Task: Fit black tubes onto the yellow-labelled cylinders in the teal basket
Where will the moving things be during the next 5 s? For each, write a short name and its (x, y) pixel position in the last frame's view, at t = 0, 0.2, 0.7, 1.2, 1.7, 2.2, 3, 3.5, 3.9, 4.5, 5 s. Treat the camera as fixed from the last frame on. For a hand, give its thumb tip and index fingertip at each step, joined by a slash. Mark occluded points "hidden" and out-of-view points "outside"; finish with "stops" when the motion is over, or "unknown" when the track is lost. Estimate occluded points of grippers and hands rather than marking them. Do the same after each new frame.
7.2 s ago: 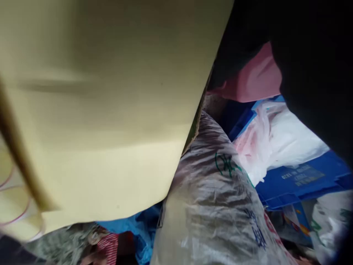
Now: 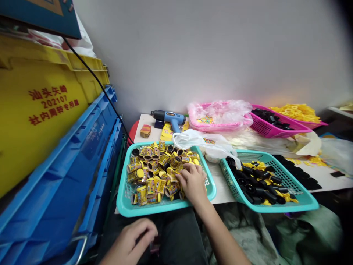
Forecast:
yellow printed label sleeve: hidden (159, 199) (150, 203) (138, 207) (139, 206) (149, 208) (152, 222) hidden hidden hidden hidden
black tube with yellow cap: hidden hidden hidden hidden (165, 193) (164, 208) (160, 221) hidden hidden hidden hidden
black tube with yellow cap: hidden hidden hidden hidden hidden hidden hidden (176, 164) (193, 172) (191, 189) (182, 185)
yellow printed label sleeve: hidden hidden hidden hidden hidden hidden hidden hidden hidden (165, 188) (169, 177)
right hand: (179, 176)/(178, 177) (174, 198)/(166, 199) (154, 210)/(152, 195) (166, 173)/(165, 173) (168, 193)/(169, 186) (167, 212)/(166, 203) (167, 216)/(156, 205) (172, 179)/(175, 174) (194, 175)/(194, 169) (184, 184)/(182, 186) (172, 178)/(174, 189)

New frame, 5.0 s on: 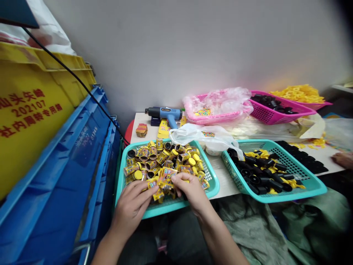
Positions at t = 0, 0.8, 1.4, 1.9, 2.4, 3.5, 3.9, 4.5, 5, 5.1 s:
teal basket of yellow-labelled cylinders: (165, 177) (165, 177) (165, 177) (165, 177) (165, 177) (154, 188) (156, 187) stops
black tube with yellow cap: (181, 184) (175, 194) (172, 200) (167, 195) (161, 201) hidden hidden hidden hidden hidden
yellow printed label sleeve: (167, 177) (161, 188) (156, 200) (150, 200) (154, 203) hidden hidden hidden hidden hidden
black tube with yellow cap: hidden hidden hidden hidden hidden hidden hidden (157, 174) (191, 193) (186, 207)
yellow printed label sleeve: hidden hidden hidden hidden hidden (139, 210) (139, 210) (140, 199) (142, 191) (150, 190)
left hand: (147, 195)/(159, 187) (156, 195)/(159, 176) (153, 199)/(153, 198) (148, 198)/(151, 193) (161, 204)/(160, 192) (104, 202)/(103, 194) unknown
right hand: (170, 177)/(173, 188) (163, 198)/(160, 194) (160, 202)/(167, 201) (171, 202)/(168, 186) (167, 211)/(163, 192) (192, 183)/(192, 171) (159, 189)/(158, 180) (155, 180)/(156, 170) (195, 189)/(188, 186) (185, 196)/(179, 196)

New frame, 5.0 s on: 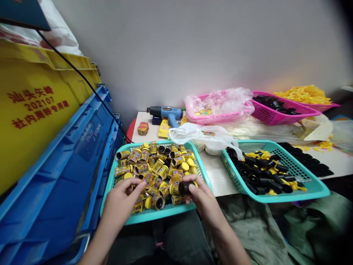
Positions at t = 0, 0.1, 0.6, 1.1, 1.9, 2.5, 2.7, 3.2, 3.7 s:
black tube with yellow cap: (187, 188) (181, 200) hidden hidden (154, 212) (126, 186) (132, 183) hidden hidden
yellow printed label sleeve: (140, 184) (147, 184) (150, 216) (148, 210) (148, 212) (122, 188) (129, 185) hidden hidden
yellow-labelled cylinder with yellow cap: hidden hidden hidden hidden hidden hidden hidden (157, 173) (171, 183)
yellow printed label sleeve: hidden hidden hidden hidden hidden (133, 206) (133, 206) (133, 206) (140, 195)
left hand: (146, 185)/(143, 190) (144, 186)/(140, 194) (144, 219)/(142, 202) (143, 213)/(142, 202) (149, 213)/(152, 204) (130, 191)/(129, 184) (131, 187)/(130, 177) (129, 194)/(131, 186) (139, 195)/(136, 189)
right hand: (190, 184)/(184, 181) (180, 190)/(175, 190) (150, 226)/(155, 225) (152, 205)/(162, 215) (157, 229)/(158, 204) (160, 182)/(159, 178) (148, 187)/(150, 182) (155, 177)/(155, 169) (173, 183)/(173, 177)

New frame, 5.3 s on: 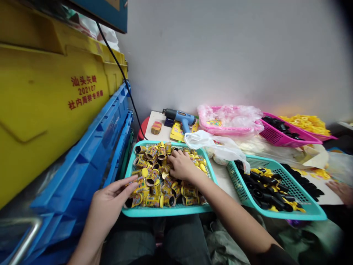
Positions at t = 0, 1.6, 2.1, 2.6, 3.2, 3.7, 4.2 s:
yellow printed label sleeve: (139, 185) hidden hidden hidden (152, 186) (140, 186) (162, 183)
black tube with yellow cap: hidden hidden hidden hidden hidden (166, 174) (183, 173)
right hand: (170, 169)/(170, 163) (283, 189)/(275, 190) (289, 178)/(287, 181) (258, 184)/(254, 182) (178, 177)/(176, 175) (163, 177)/(169, 174) (186, 182)/(185, 171)

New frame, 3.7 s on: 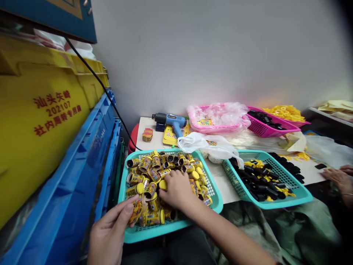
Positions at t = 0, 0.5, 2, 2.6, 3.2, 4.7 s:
yellow printed label sleeve: (136, 210) (159, 199) (175, 206) (176, 197) (163, 205) (164, 207)
black tube with yellow cap: (164, 185) (181, 183) hidden hidden hidden (177, 204)
left hand: (131, 203)/(130, 199) (156, 194)/(154, 189) (178, 210)/(169, 180) (179, 203)/(164, 181) (160, 202)/(148, 187) (172, 208)/(168, 196)
right hand: (161, 189)/(167, 183) (185, 193)/(183, 180) (187, 198)/(180, 181) (177, 200)/(178, 185) (173, 195)/(169, 193) (181, 214)/(179, 199)

